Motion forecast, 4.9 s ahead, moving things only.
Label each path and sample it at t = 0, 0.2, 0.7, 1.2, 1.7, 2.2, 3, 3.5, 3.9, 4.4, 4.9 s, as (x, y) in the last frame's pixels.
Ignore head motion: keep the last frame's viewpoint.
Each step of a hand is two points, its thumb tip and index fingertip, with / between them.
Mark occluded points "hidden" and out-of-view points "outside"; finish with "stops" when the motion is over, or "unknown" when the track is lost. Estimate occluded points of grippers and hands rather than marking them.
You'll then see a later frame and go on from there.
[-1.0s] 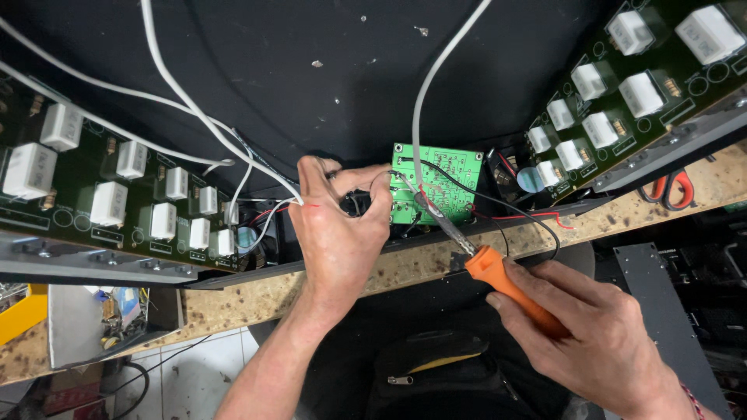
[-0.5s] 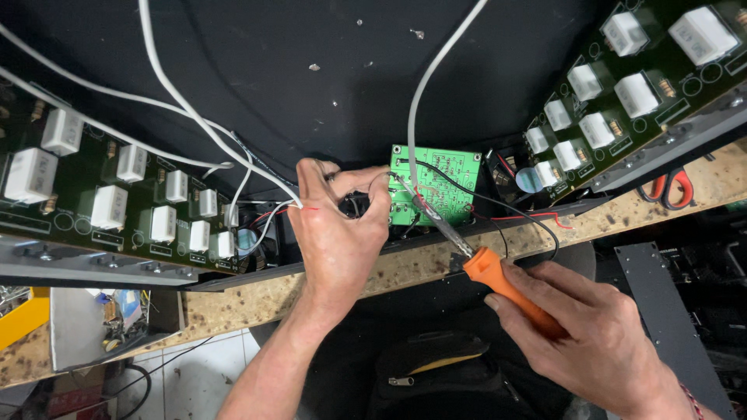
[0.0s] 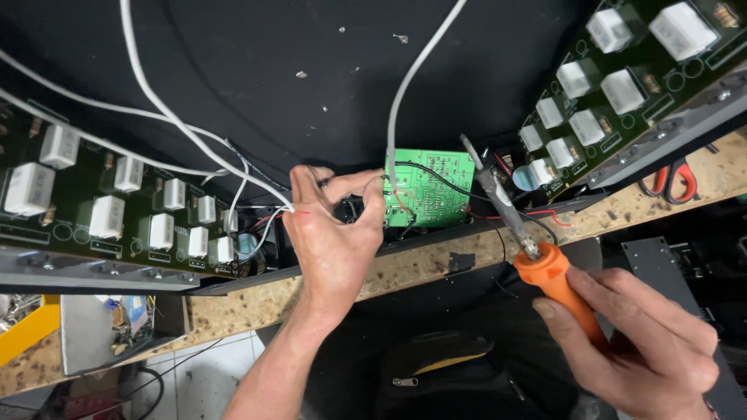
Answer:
orange-handled soldering iron: (542, 267) (545, 266) (538, 264) (536, 257) (537, 262) (538, 269) (528, 270) (526, 272) (540, 268) (578, 269) (601, 280)
white cable with red lead: (163, 110) (163, 110) (163, 110) (163, 110) (171, 123) (183, 125) (181, 124) (187, 132) (195, 140) (184, 125) (218, 98)
left hand: (373, 182)/(365, 178) (378, 183)/(377, 174) (375, 183)/(377, 167) (355, 214)/(343, 161) (300, 227)/(296, 208) (312, 208)/(322, 187) (323, 218)/(332, 205) (325, 235)/(358, 204) (328, 207)/(332, 192) (334, 226)/(340, 204) (358, 188)/(402, 142)
right hand: (543, 299)/(573, 270) (548, 300)/(573, 273) (545, 304)/(568, 272) (540, 304)/(560, 268) (539, 295)/(568, 271) (537, 304)/(563, 276) (534, 311)/(553, 278) (534, 301)/(553, 272) (544, 290)/(569, 266) (549, 275)/(575, 282) (556, 279)/(567, 276)

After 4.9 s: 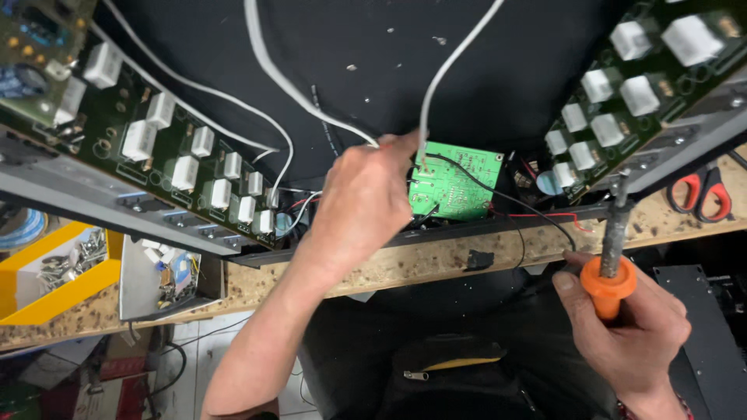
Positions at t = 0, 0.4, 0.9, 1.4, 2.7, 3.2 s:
orange-handled soldering iron: (608, 276) (596, 254) (578, 209) (577, 202) (556, 205) (512, 155)
small green circuit board: (454, 182) (456, 192) (455, 198) (463, 188) (447, 195) (455, 175)
white cable with red lead: (281, 81) (256, 80) (249, 97) (205, 129) (277, 111) (277, 111)
left hand: (385, 171)/(427, 134) (418, 170)/(443, 165) (412, 194)/(433, 193) (327, 248)/(337, 244) (362, 209)/(368, 230) (362, 198)/(374, 213)
right hand: (564, 273)/(575, 271) (550, 251)/(555, 240) (505, 209)/(507, 202) (486, 197)/(491, 203) (486, 198)/(487, 204) (487, 168)/(516, 207)

